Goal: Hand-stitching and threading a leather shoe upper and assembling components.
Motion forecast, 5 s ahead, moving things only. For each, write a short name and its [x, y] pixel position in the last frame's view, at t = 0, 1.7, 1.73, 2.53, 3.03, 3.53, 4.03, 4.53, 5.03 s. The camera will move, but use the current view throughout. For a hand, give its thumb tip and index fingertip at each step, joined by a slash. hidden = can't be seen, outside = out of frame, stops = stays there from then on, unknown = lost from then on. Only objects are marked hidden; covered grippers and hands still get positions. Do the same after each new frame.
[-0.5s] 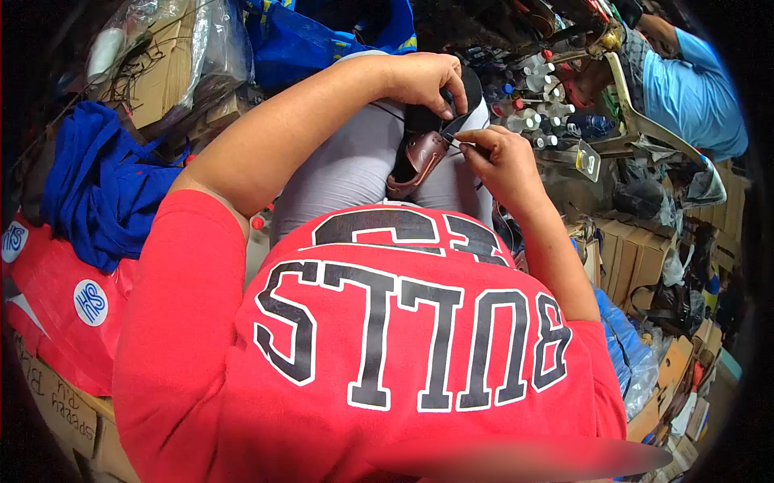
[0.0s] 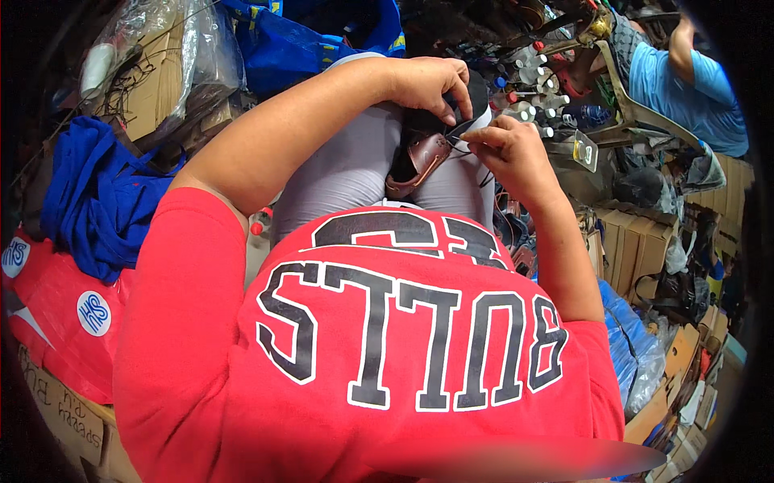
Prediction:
brown and black leather shoe upper: [435, 135] [425, 129] stops
black stitching thread: [455, 133] [432, 119] [431, 118] [414, 116] [427, 128] [432, 131] [433, 128] [441, 129] [454, 137]
left hand: [445, 123]/[465, 118] [345, 20]/[337, 19] [329, 6]/[320, 5] [386, 114]/[392, 106] [404, 122]/[414, 118] [407, 129]/[417, 125] [412, 129]/[418, 118] [396, 117]/[395, 113] [414, 121]/[416, 115]
right hand: [477, 149]/[467, 137] [461, 159]/[446, 135] [461, 158]/[446, 135] [460, 161]/[444, 141] [475, 147]/[447, 133] [473, 152]/[445, 133] [444, 141]/[445, 125] [462, 141]/[466, 140] [485, 172]/[489, 169]

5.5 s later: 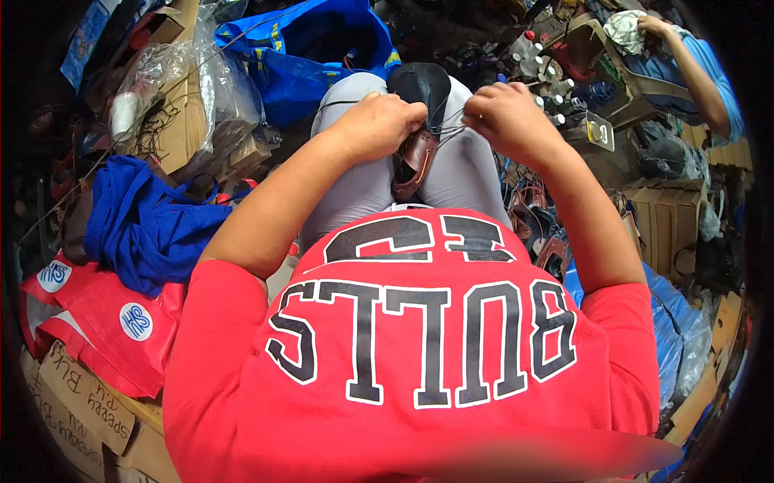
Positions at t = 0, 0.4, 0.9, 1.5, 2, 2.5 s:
left hand: [413, 127]/[411, 124] [322, 125]/[327, 124] [363, 118]/[355, 137] [203, 97]/[212, 75] [348, 113]/[330, 120] [273, 78]/[267, 52]
right hand: [472, 121]/[475, 117] [514, 130]/[509, 128] [546, 92]/[518, 113] [596, 195]/[596, 179] [488, 145]/[493, 148] [556, 139]/[552, 127]

